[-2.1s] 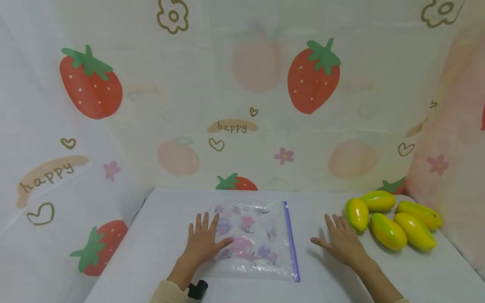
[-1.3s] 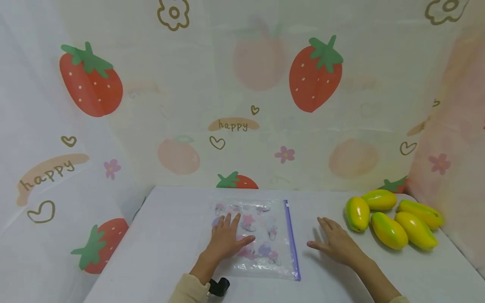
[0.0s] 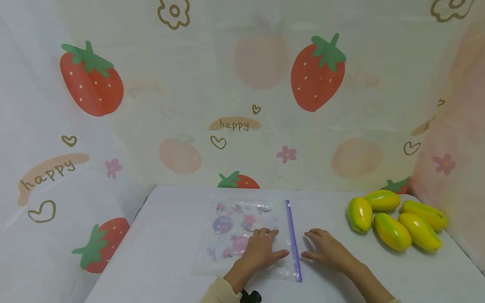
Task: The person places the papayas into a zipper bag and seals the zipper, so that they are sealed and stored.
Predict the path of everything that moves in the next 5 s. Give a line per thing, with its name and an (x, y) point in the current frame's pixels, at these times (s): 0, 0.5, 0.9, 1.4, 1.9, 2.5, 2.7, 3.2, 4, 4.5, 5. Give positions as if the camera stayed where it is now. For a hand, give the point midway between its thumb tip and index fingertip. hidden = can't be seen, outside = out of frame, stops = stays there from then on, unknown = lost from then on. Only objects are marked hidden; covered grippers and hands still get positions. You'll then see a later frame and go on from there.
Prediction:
left hand: (277, 235) (283, 239) (285, 240) (286, 240) (285, 240) (283, 238) (283, 241) (283, 241) (279, 238) (281, 241) (277, 243)
right hand: (297, 237) (294, 243) (293, 246) (291, 247) stops

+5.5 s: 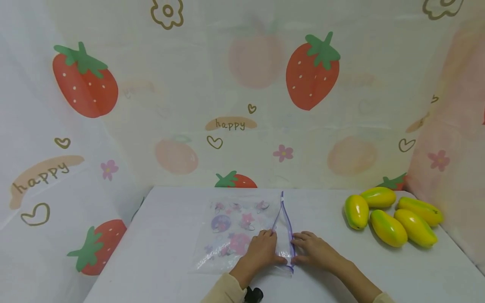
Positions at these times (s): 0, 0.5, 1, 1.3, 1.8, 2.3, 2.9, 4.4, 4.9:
yellow-green papaya: (357, 211) (357, 211) (357, 211) (357, 211) (355, 212) (356, 212) (355, 212) (341, 211) (334, 210)
right hand: (285, 244) (295, 228) (319, 207) (327, 202) (338, 200) (348, 200) (346, 200) (332, 198) (326, 198)

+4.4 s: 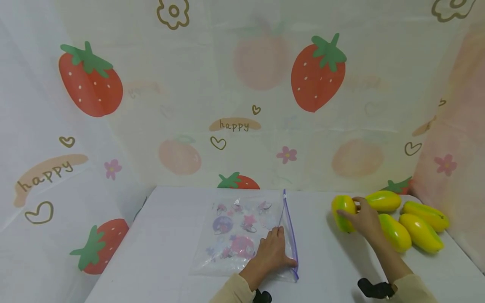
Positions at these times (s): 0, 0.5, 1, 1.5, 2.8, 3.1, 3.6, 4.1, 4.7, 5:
yellow-green papaya: (345, 214) (338, 213) (329, 214) (318, 211) (297, 219) (298, 223) (296, 225) (295, 226) stops
left hand: (282, 239) (282, 239) (282, 239) (283, 239) (284, 239) (284, 238) (275, 226) stops
right hand: (336, 201) (330, 201) (321, 201) (311, 199) (291, 207) (291, 210) (289, 212) (288, 214) stops

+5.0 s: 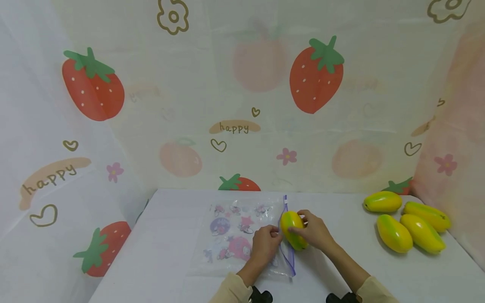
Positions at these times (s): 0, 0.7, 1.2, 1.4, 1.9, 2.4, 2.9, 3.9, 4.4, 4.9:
yellow-green papaya: (294, 230) (288, 225) (287, 226) (287, 226) (286, 227) (283, 224) (280, 222) (273, 222) stops
right hand: (287, 217) (285, 212) (286, 215) (286, 215) (286, 217) (286, 216) (283, 215) (297, 210) (316, 206) (344, 201)

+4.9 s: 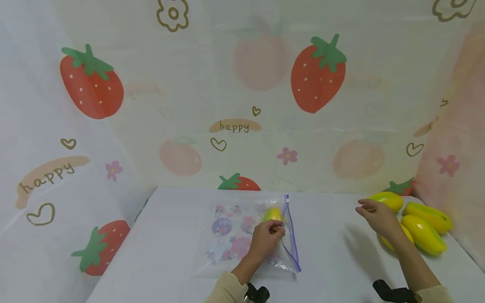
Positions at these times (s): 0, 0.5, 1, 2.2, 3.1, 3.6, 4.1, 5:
yellow-green papaya: (396, 235) (396, 235) (396, 235) (394, 235) (391, 233) (378, 228) (364, 225) (338, 219)
right hand: (345, 201) (366, 209) (373, 216) (375, 223) (373, 220) (365, 215) (355, 213) (330, 211)

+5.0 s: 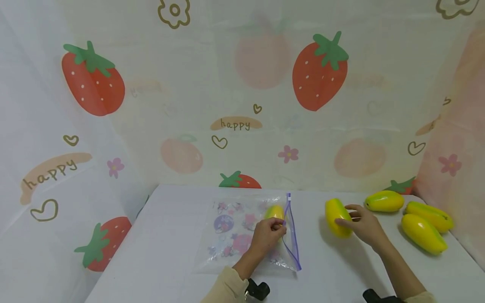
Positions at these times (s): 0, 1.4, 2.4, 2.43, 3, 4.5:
yellow-green papaya: (339, 218) (308, 221) (295, 226) (294, 226) (290, 226) (275, 217)
right hand: (330, 209) (301, 212) (289, 216) (289, 216) (289, 219) (283, 221)

